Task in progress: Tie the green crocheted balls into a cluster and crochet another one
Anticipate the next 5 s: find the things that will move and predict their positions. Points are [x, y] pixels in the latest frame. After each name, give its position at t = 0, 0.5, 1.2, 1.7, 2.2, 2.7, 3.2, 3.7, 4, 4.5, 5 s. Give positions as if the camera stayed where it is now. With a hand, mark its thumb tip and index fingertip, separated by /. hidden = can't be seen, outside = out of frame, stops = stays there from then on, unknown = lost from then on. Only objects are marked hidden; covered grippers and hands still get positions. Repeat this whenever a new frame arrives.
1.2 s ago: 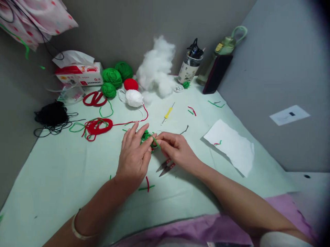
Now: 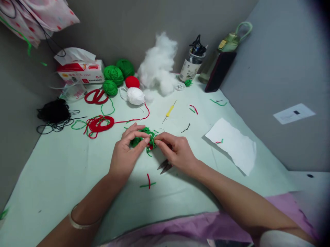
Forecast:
green crocheted cluster with watermelon slices: [145, 139] [148, 140] [151, 142] [149, 141] [149, 139] [151, 137] [150, 137] [153, 137] [153, 140] [155, 138] [151, 140]
left hand: [147, 139]/[148, 139] [149, 140]/[148, 141] [150, 144]/[151, 142] [143, 134]/[143, 138] [149, 139]/[147, 144] [152, 141]/[149, 145] [152, 141]/[149, 142] [139, 131]/[142, 141] [156, 143]/[153, 131] [159, 145]/[156, 139] [147, 135]/[153, 139]
right hand: [156, 141]/[154, 146] [155, 144]/[153, 146] [157, 141]/[154, 141] [157, 141]/[153, 142] [157, 142]/[153, 143] [159, 139]/[156, 142] [159, 141]/[155, 143] [162, 136]/[159, 139] [160, 138]/[159, 141] [170, 126]/[171, 131] [161, 143]/[159, 146]

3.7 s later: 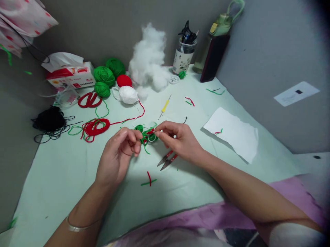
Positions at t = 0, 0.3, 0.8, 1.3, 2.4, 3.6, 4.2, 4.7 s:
green crocheted cluster with watermelon slices: [146, 135] [148, 137] [150, 136] [145, 138] [143, 137] [136, 147] [145, 144] [146, 143]
metal yarn needle with green yarn: hidden hidden [160, 121] hidden hidden [165, 120] [154, 131] [150, 133]
left hand: [131, 130]/[135, 140] [151, 141]/[147, 128] [154, 143]/[151, 137] [141, 133]/[148, 136] [140, 142]/[141, 138] [139, 135]/[143, 137] [146, 136]/[148, 130] [147, 139]/[149, 131]
right hand: [157, 133]/[154, 136] [153, 135]/[154, 138] [162, 121]/[164, 127] [155, 140]/[154, 143] [153, 138]/[149, 134] [169, 116]/[161, 113] [156, 129]/[157, 129] [153, 133]/[155, 133]

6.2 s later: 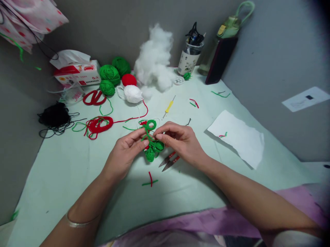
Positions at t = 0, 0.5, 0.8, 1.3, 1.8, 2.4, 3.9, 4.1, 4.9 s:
left hand: [153, 143]/[154, 127] [154, 143]/[153, 127] [155, 143]/[154, 127] [155, 143]/[155, 127] [155, 142]/[154, 127] [155, 143]/[154, 128] [153, 141]/[153, 129] [156, 141]/[154, 131] [155, 140]/[151, 136]

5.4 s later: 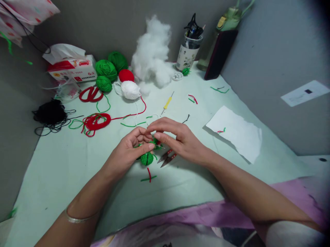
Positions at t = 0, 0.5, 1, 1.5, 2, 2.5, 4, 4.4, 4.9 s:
green crocheted cluster with watermelon slices: [148, 153] [152, 161] [153, 158] [152, 161] [153, 149] [145, 147] [145, 138] [144, 139] [143, 136]
metal yarn needle with green yarn: [155, 136] [156, 137] [158, 137] [173, 124] [175, 120] [162, 129] [155, 130] [151, 134] [151, 133]
left hand: [156, 143]/[153, 139] [160, 154]/[150, 146] [160, 147]/[157, 153] [159, 146]/[158, 156] [155, 141]/[153, 141] [147, 130]/[145, 133] [145, 129]/[142, 128] [145, 131]/[141, 130] [142, 127]/[139, 126]
right hand: [155, 135]/[146, 135] [152, 150]/[153, 153] [156, 129]/[159, 135] [166, 114]/[170, 119] [169, 111]/[173, 118] [164, 116]/[165, 121] [154, 128]/[158, 130] [149, 137]/[154, 140] [154, 134]/[153, 138]

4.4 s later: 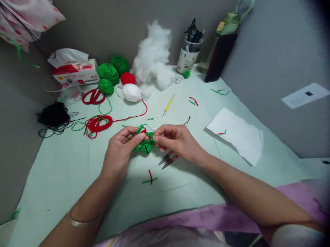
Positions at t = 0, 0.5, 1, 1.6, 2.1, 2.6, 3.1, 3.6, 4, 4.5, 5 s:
green crocheted cluster with watermelon slices: [145, 141] [144, 138] [147, 139] [148, 141] [152, 146] [149, 143] [147, 150] [147, 151] [155, 152] [151, 150] [150, 150]
metal yarn needle with green yarn: [152, 136] [153, 136] [151, 134] [150, 135] [151, 136] hidden hidden hidden [161, 126] [158, 130] [156, 134]
left hand: [147, 133]/[142, 133] [143, 129]/[141, 128] [145, 131]/[143, 130] [146, 130]/[145, 129] [148, 136]/[150, 134] [150, 134]/[148, 133] [153, 137]/[150, 140] [155, 141]/[151, 144] [159, 143]/[154, 145] [159, 140]/[155, 144] [158, 139]/[156, 144]
right hand: [151, 139]/[155, 143] [156, 137]/[154, 140] [155, 140]/[155, 141] [154, 138]/[153, 141] [156, 138]/[153, 141] [155, 137]/[151, 133] [157, 133]/[153, 135] [153, 140]/[155, 143] [161, 127]/[163, 130] [154, 137]/[158, 140] [155, 133]/[159, 137]

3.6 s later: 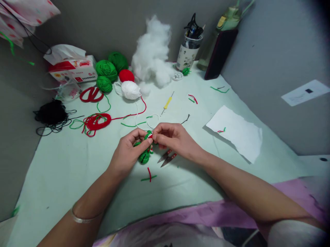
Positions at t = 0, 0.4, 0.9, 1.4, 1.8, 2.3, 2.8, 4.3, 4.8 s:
green crocheted cluster with watermelon slices: [145, 149] [153, 149] [149, 148] [149, 148] [151, 148] [150, 146] [151, 145] [153, 154] [150, 144]
metal yarn needle with green yarn: hidden [159, 124] [157, 128] [154, 132] [155, 132] [153, 132] [164, 120] [164, 115] [162, 119]
left hand: [154, 139]/[150, 142] [158, 140]/[153, 143] [157, 138]/[154, 141] [156, 137]/[155, 142] [157, 138]/[152, 143] [156, 138]/[151, 142] [156, 135]/[153, 138] [161, 139]/[154, 140] [152, 134]/[149, 132]
right hand: [152, 138]/[154, 141] [160, 125]/[162, 128] [153, 135]/[156, 137] [154, 131]/[158, 135] [154, 131]/[159, 134] [154, 131]/[159, 133] [160, 121]/[164, 123] [164, 116]/[168, 120] [163, 120]/[164, 122]

